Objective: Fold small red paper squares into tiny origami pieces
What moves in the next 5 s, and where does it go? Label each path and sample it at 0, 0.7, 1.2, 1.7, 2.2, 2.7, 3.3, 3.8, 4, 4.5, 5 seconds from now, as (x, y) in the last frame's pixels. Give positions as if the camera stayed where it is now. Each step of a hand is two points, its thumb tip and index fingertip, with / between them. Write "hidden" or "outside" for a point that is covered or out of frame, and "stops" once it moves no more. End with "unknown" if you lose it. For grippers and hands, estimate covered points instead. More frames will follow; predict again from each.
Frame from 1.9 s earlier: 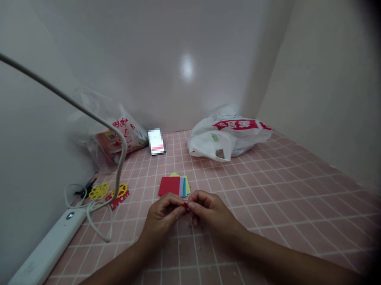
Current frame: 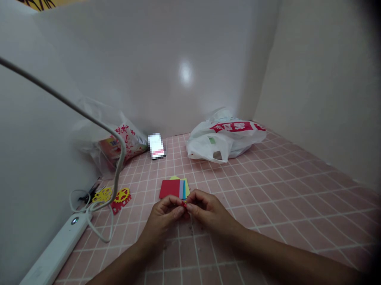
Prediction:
tiny red origami piece: (185, 207) (184, 206) (184, 206) (185, 206) (185, 204) (186, 203) (184, 211) (184, 214) (184, 215) (189, 216) (184, 209)
left hand: (186, 208)/(183, 207) (185, 208)/(183, 204) (181, 206)/(182, 203) (180, 206)/(188, 199) (180, 206)/(184, 206) (181, 211)/(184, 212) (185, 208)/(181, 205) (185, 209)/(183, 206) (185, 211)/(183, 207) (188, 215)/(190, 212) (183, 208)/(181, 206)
right hand: (184, 205)/(188, 208) (184, 206)/(188, 208) (184, 207)/(190, 210) (185, 205)/(190, 207) (185, 203)/(189, 206) (188, 198)/(192, 202) (187, 199)/(188, 207) (185, 204)/(188, 208) (185, 203)/(189, 210) (186, 200)/(191, 207) (184, 207)/(185, 201)

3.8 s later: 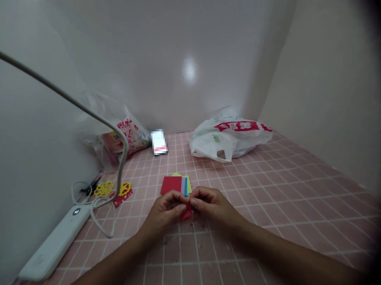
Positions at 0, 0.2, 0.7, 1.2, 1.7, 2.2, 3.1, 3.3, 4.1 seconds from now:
tiny red origami piece: (187, 211) (187, 211) (191, 213) (186, 205) (187, 204) (186, 201) (140, 169) (139, 169) (134, 170)
left hand: (188, 205)/(186, 203) (188, 207)/(186, 203) (190, 211)/(193, 209) (186, 204)/(183, 202) (186, 204)/(184, 201) (185, 204)/(183, 201) (140, 166)/(140, 165) unknown
right hand: (189, 200)/(191, 205) (189, 200)/(192, 207) (189, 197)/(194, 204) (187, 203)/(187, 197) (189, 201)/(191, 200) (188, 203)/(189, 198) (190, 192)/(191, 190) (189, 194)/(190, 192) (187, 198)/(188, 197)

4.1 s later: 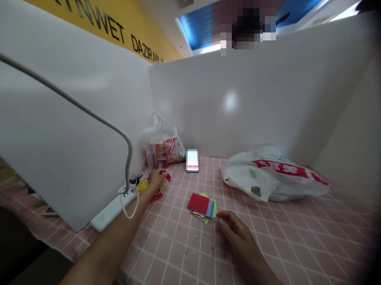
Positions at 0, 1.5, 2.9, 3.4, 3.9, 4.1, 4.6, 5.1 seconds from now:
red paper square: (199, 203) (199, 203) (213, 216) (212, 219) (211, 221) (210, 219) (210, 219) (212, 215)
stack of colored paper squares: (208, 209) (208, 209) (214, 224) (211, 228) (211, 228) (211, 226) (210, 225) (211, 220)
yellow and red paper cutouts: (157, 195) hidden (145, 182) stops
right hand: (216, 217)/(215, 218) (215, 219)/(215, 220) (215, 228)/(213, 204) (214, 229)/(211, 206) (219, 233)/(212, 208) (219, 231)/(213, 213) (220, 224)/(214, 215) (229, 209)/(226, 215)

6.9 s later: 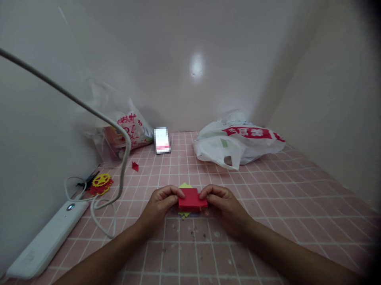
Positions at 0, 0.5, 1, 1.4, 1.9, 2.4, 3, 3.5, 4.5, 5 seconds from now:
left hand: (179, 198)/(182, 197) (195, 222)/(193, 192) (184, 198)/(184, 202) (186, 199)/(186, 203) (188, 201)/(187, 203) (188, 199)/(189, 200) (188, 199)/(187, 202) (188, 200)/(187, 202) (189, 200)/(184, 203) (192, 207)/(188, 213)
right hand: (203, 199)/(201, 199) (201, 199)/(200, 196) (197, 200)/(195, 203) (197, 201)/(194, 206) (197, 200)/(198, 210) (197, 200)/(199, 209) (197, 199)/(201, 209) (198, 199)/(203, 212) (197, 199)/(201, 211) (194, 206)/(195, 215)

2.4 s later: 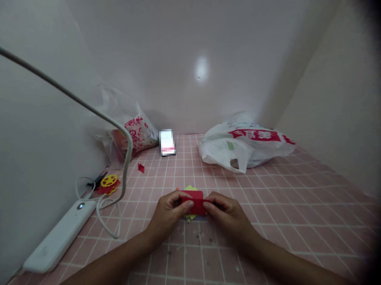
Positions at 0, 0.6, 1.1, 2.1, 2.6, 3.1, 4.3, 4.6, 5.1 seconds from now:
left hand: (194, 202)/(195, 202) (194, 202)/(193, 204) (194, 202)/(193, 205) (195, 203)/(190, 206) (198, 210)/(194, 215) (196, 209)/(190, 216) (190, 200)/(186, 208) (188, 197)/(184, 211) (191, 200)/(187, 212)
right hand: (203, 203)/(205, 212) (203, 202)/(207, 213) (204, 201)/(209, 215) (203, 202)/(207, 214) (200, 208)/(201, 218) (198, 210)/(202, 220) (203, 203)/(207, 216) (202, 201)/(205, 209) (201, 202)/(204, 210)

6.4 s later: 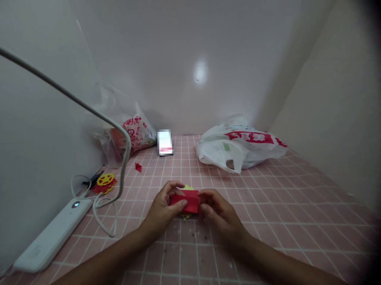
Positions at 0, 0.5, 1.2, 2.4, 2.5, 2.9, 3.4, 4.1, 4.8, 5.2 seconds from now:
left hand: (188, 201)/(183, 188) (190, 202)/(188, 204) (190, 203)/(185, 193) (190, 200)/(188, 206) (188, 198)/(188, 203) (188, 197)/(190, 207) (189, 199)/(192, 203) (191, 203)/(191, 210) (194, 206)/(192, 211) (193, 204)/(193, 207)
right hand: (199, 205)/(196, 200) (198, 204)/(200, 213) (202, 195)/(204, 204) (196, 203)/(201, 212) (195, 204)/(200, 213) (195, 205)/(200, 218) (194, 220)/(189, 220) (196, 207)/(196, 214) (195, 208)/(199, 208) (195, 206)/(199, 212)

